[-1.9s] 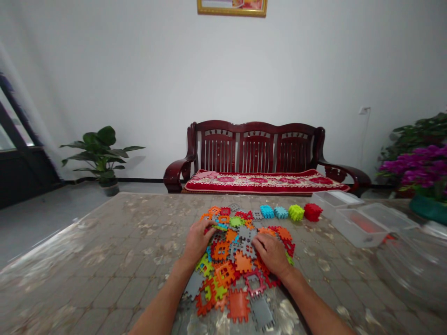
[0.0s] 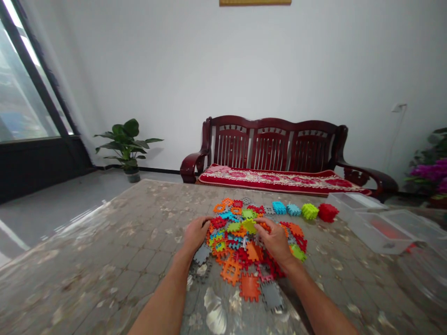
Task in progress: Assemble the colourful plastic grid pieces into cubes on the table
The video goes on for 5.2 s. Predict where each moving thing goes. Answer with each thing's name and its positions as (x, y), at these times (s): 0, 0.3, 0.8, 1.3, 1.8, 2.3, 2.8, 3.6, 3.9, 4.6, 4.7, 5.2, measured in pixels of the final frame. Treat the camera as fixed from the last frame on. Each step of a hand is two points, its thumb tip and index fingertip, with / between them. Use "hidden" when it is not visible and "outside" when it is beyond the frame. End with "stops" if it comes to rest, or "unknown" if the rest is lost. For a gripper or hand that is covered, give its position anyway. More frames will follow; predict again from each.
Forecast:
lime green solid square piece: (249, 225) (263, 232) (261, 231) (262, 221) (272, 219) (279, 228) (279, 226) (311, 203) stops
right hand: (257, 224)/(253, 222) (269, 223)/(266, 218) (261, 235)/(258, 227) (267, 221)/(263, 223) (279, 216)/(276, 220) (285, 223)/(283, 221) (281, 233)/(279, 227) (312, 207)/(315, 203) (310, 208)/(313, 202) (257, 225)/(251, 217) (244, 230)/(238, 220) (227, 245)/(218, 233)

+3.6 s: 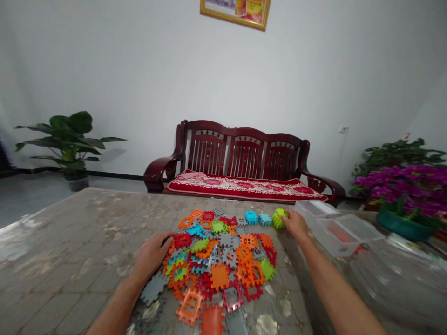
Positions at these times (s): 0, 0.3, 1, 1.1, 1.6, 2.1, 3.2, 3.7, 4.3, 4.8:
lime green window grid piece: (180, 273) (180, 273) (180, 273) (180, 273) (180, 274) (195, 252) (227, 248) (266, 221) (281, 213) (279, 214)
right hand: (282, 216)/(285, 212) (280, 217)/(283, 211) (227, 241)/(222, 232) (211, 249)/(206, 237) (189, 270)/(180, 256) (206, 248)/(197, 248) (227, 257)/(230, 240) (267, 227)/(268, 218) (282, 216)/(284, 210) (265, 229)/(262, 225)

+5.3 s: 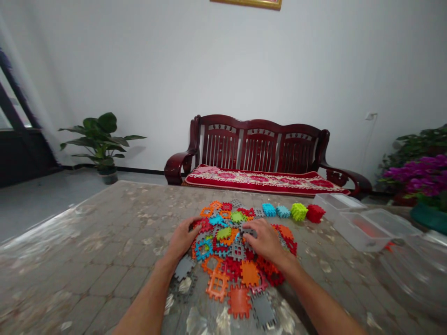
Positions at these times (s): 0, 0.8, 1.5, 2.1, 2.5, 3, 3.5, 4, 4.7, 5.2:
blue arched frame piece: (225, 223) (222, 223) (260, 225) (263, 227) (264, 229) (262, 231) (260, 230) (264, 217) (269, 206) (267, 206)
right hand: (247, 234)/(242, 229) (220, 225)/(222, 221) (266, 221)/(260, 217) (265, 231)/(263, 224) (267, 235)/(265, 230) (265, 230)/(266, 225) (264, 236)/(263, 231) (266, 221)/(267, 215) (269, 208)/(272, 202) (274, 216)/(259, 199)

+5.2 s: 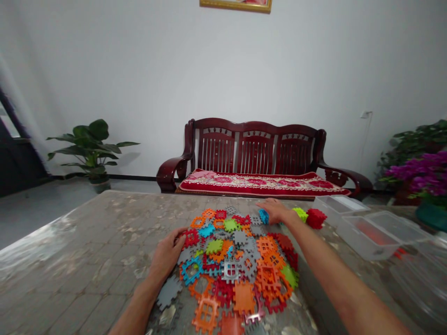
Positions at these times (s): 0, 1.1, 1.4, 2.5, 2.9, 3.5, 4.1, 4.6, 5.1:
blue solid square piece: (206, 231) (206, 231) (206, 231) (204, 228) (220, 220) (231, 233) (267, 211) stops
right hand: (272, 223)/(255, 205) (271, 223)/(258, 209) (269, 223)/(258, 210) (207, 233)/(211, 225) (228, 222)/(224, 220) (235, 241)/(234, 230) (267, 215)/(271, 209) (267, 217)/(272, 211) (247, 224)/(244, 222)

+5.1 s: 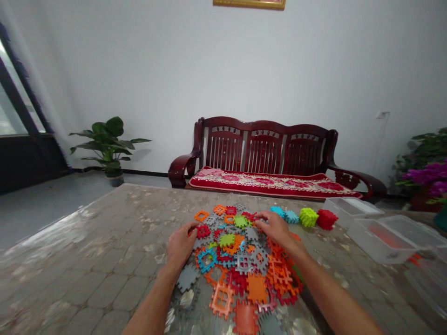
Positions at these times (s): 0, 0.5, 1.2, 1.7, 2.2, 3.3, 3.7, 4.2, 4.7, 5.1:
blue open frame piece: (207, 260) (206, 259) (241, 226) (250, 237) (252, 233) (276, 209) stops
right hand: (258, 221)/(255, 218) (209, 267)/(201, 253) (245, 229)/(241, 230) (258, 243)/(251, 229) (256, 239)/(251, 232) (273, 213)/(281, 203) (272, 214)/(280, 199) (252, 223)/(248, 221) (234, 244)/(229, 240) (221, 268)/(220, 254)

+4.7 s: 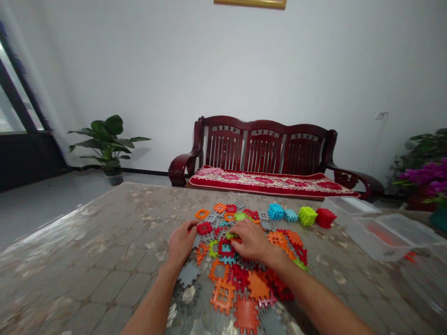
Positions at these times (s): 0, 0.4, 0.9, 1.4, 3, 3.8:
small light blue piece: hidden hidden hidden (251, 231) (290, 211) (292, 213)
right hand: (234, 242)/(229, 238) (221, 265)/(220, 251) (233, 233)/(226, 228) (255, 229)/(253, 219) (294, 220)/(285, 206) (228, 231)/(225, 232)

